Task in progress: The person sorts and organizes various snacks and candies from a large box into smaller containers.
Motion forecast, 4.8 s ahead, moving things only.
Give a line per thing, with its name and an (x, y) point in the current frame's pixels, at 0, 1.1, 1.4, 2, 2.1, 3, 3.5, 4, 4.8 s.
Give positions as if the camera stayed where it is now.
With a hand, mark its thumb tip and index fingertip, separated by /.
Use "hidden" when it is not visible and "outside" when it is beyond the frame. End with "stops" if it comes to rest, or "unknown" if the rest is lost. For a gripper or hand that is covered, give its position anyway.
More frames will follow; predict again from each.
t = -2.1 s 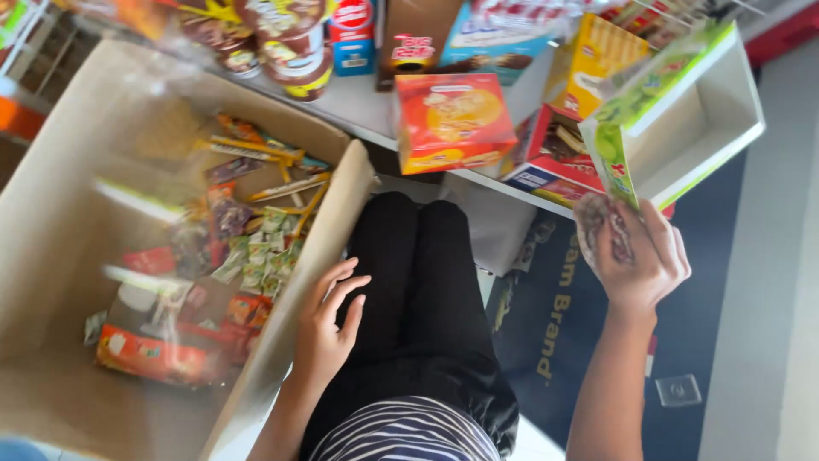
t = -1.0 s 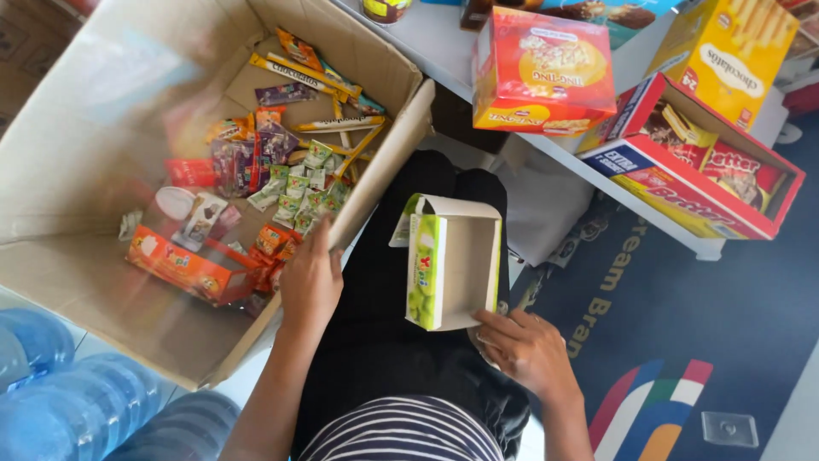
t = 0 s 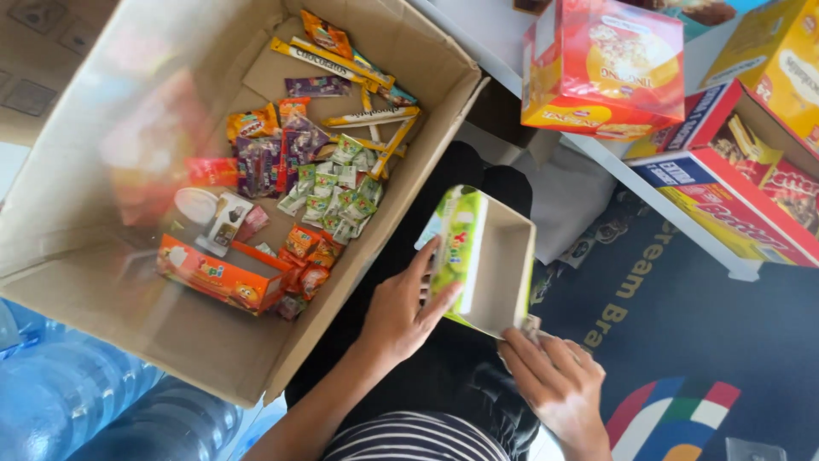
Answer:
green Yupi display box: (484, 262) (501, 279) (477, 265) (461, 264) (461, 264) (491, 283) (490, 281) (486, 290) (477, 271)
red and white checkered cloth: (535, 333) (767, 189) (746, 152) (757, 166) stops
green Yupi candy packet: hidden hidden hidden hidden hidden (457, 278) (470, 255) (460, 260) (460, 260)
left hand: (456, 290)/(431, 238) (465, 301)/(476, 248) (417, 270)/(425, 244) (344, 173)/(344, 173) (335, 164)/(338, 162) (445, 288)/(452, 262) (450, 288)/(453, 261) (334, 171)/(340, 151) (345, 143)/(337, 121)
right hand: (511, 355)/(505, 344) (808, 195)/outside (761, 107)/(767, 105) (542, 205)/(544, 180) (525, 219)/(528, 194) (471, 278)/(467, 263) (455, 295)/(457, 270) (492, 293)/(495, 272) (465, 270)/(466, 243)

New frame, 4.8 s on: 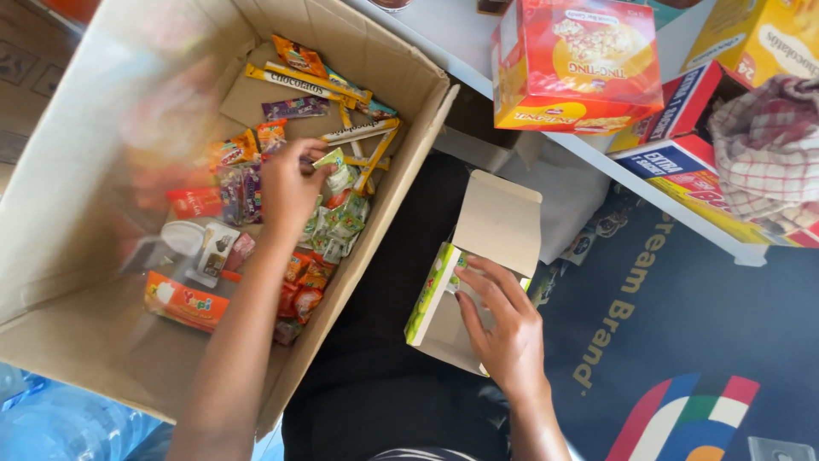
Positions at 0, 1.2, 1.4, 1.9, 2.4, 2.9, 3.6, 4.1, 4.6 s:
green Yupi display box: (471, 297) (489, 304) (489, 302) (481, 290) (459, 300) (459, 296) (459, 304) (482, 306) (482, 306)
green Yupi candy packet: (331, 165) (470, 286) (472, 281) (474, 268) (470, 277) stops
green Yupi candy packet: hidden hidden hidden hidden hidden hidden hidden (483, 325) (488, 294)
green Yupi candy packet: hidden hidden hidden hidden hidden hidden (328, 256) (434, 295) (438, 291)
green Yupi candy packet: hidden hidden hidden hidden hidden hidden (305, 233) (436, 283) (485, 285)
left hand: (333, 168)/(324, 146) (438, 307)/(468, 283) (438, 306)/(466, 289) (439, 301)/(464, 280) (326, 258)/(342, 242) (344, 236)/(325, 211) (307, 274)/(284, 275) (428, 316)/(414, 314) (457, 312)/(452, 306)
right hand: (459, 295)/(458, 268) (481, 314)/(490, 297) (485, 305)/(486, 288) (475, 301)/(475, 283) (457, 310)/(452, 293) (460, 312)/(456, 290) (435, 323)/(449, 290) (484, 349)/(509, 336) (489, 325)/(503, 305)

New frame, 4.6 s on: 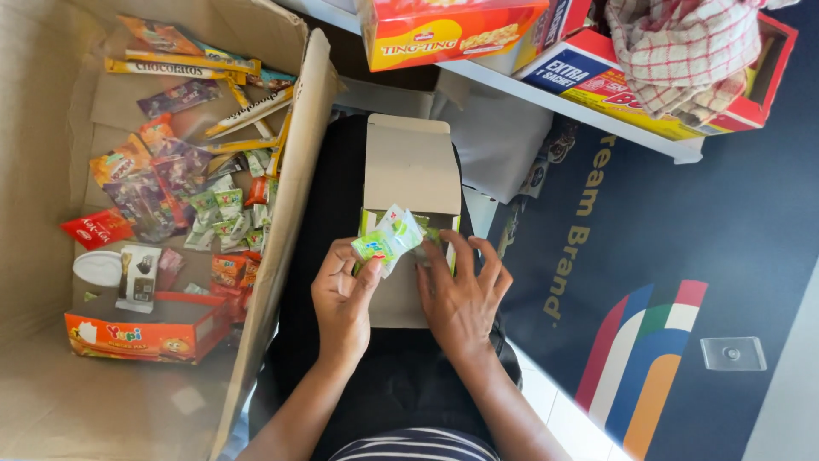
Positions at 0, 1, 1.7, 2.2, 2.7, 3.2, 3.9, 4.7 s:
green Yupi candy packet: (374, 248) (395, 262) (396, 286) (382, 271) (381, 272) (381, 272) (381, 272) hidden
green Yupi candy packet: (401, 228) (420, 250) (346, 219) (376, 230) (417, 256) (402, 268) (395, 277) (395, 277)
left hand: (376, 263)/(371, 258) (394, 278)/(384, 277) (339, 252)/(334, 241) (362, 259)/(357, 251) (371, 272)/(366, 266) (362, 269)/(355, 257) (212, 216)/(188, 203) (377, 295)/(369, 276)
right hand: (424, 268)/(430, 244) (422, 292)/(436, 240) (404, 295)/(418, 288) (391, 295)/(397, 288) (427, 280)/(435, 266) (412, 295)/(400, 287) (386, 284)/(381, 269) (459, 246)/(461, 225)

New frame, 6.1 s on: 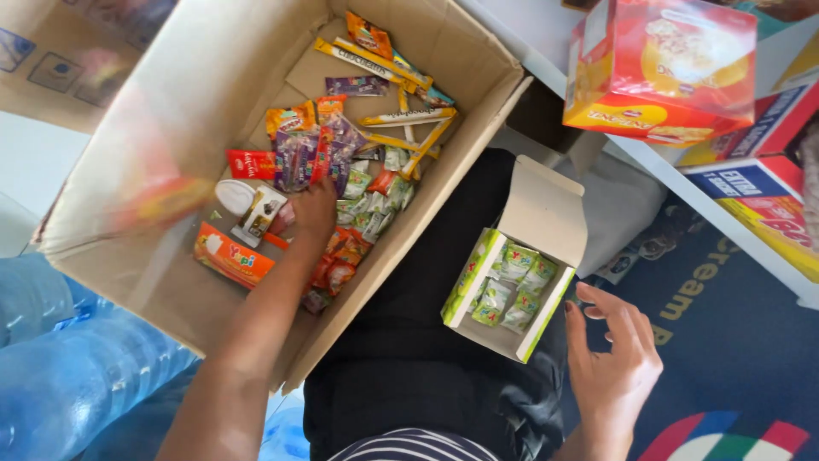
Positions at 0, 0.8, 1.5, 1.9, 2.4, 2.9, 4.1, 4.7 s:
green Yupi display box: (512, 284) (512, 284) (518, 283) (529, 283) (505, 272) (516, 277) (524, 287) (507, 287)
green Yupi candy packet: hidden (515, 336) (503, 264) (514, 269) (499, 252) (499, 252) (499, 252) hidden
green Yupi candy packet: hidden hidden hidden hidden hidden (359, 137) (496, 303) (486, 300)
left hand: (324, 193)/(322, 185) (542, 364)/(572, 315) (489, 302)/(505, 269) (484, 304)/(496, 274) (348, 179)/(336, 177) (353, 152)/(345, 155) (434, 255)/(428, 241) (318, 185)/(316, 174)
right hand: (573, 306)/(586, 289) (555, 364)/(573, 346) (511, 258)/(525, 259) (517, 256)/(532, 261) (546, 282)/(562, 272) (559, 294)/(571, 281) (490, 311)/(510, 291) (506, 309)/(528, 295)

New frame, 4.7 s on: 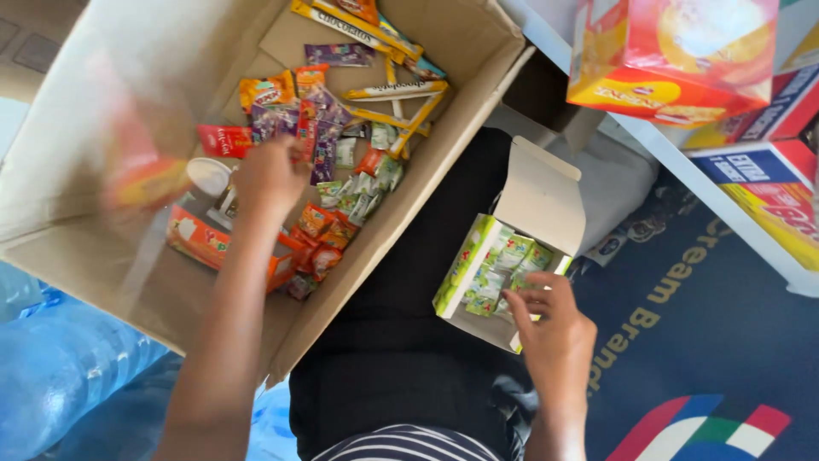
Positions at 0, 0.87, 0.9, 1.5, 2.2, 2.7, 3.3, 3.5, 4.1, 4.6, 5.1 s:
green Yupi candy packet: hidden (368, 163) (372, 164) (544, 307) (502, 314) (505, 311) hidden hidden hidden hidden hidden
green Yupi candy packet: hidden (358, 155) (359, 155) (500, 277) (507, 284) (519, 313) (486, 311) (475, 314) (475, 314) hidden hidden
green Yupi candy packet: hidden hidden hidden (339, 195) (339, 195) (339, 195) (339, 195) (339, 195) (401, 242) (501, 318) (497, 318)
left hand: (310, 167)/(307, 154) (340, 160)/(340, 148) (343, 163)/(342, 151) (485, 286)/(491, 261) (493, 296)/(499, 263) (499, 297)/(497, 268) (351, 193)/(340, 169) (322, 192)/(316, 172) (329, 201)/(331, 199) (480, 313)/(477, 301) (493, 336)/(510, 314)
right hand: (507, 293)/(529, 279) (520, 289)/(545, 267) (515, 288)/(539, 264) (531, 318)/(553, 285) (506, 318)/(507, 304) (528, 325)/(536, 305) (483, 321)/(486, 305) (493, 317)/(504, 295) (496, 312)/(505, 289) (521, 345)/(545, 307) (541, 329)/(548, 323)

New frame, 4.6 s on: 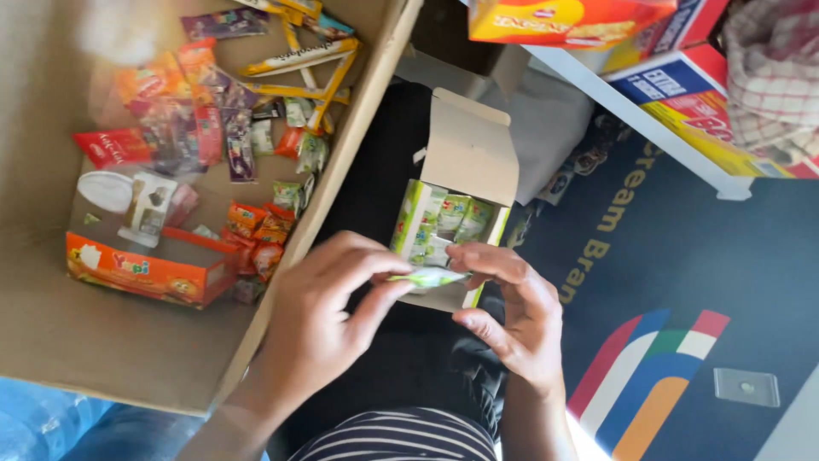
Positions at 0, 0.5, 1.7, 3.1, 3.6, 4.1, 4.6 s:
left hand: (399, 275)/(392, 263) (434, 294)/(447, 269) (404, 286)/(416, 263) (254, 204)/(260, 196) (225, 177)/(225, 174) (275, 141)/(276, 132) (269, 128)/(263, 123)
right hand: (451, 299)/(469, 256) (482, 278)/(487, 271) (496, 287)/(514, 257) (474, 280)/(467, 262) (470, 277)/(466, 259) (472, 277)/(470, 256) (467, 271)/(465, 252)

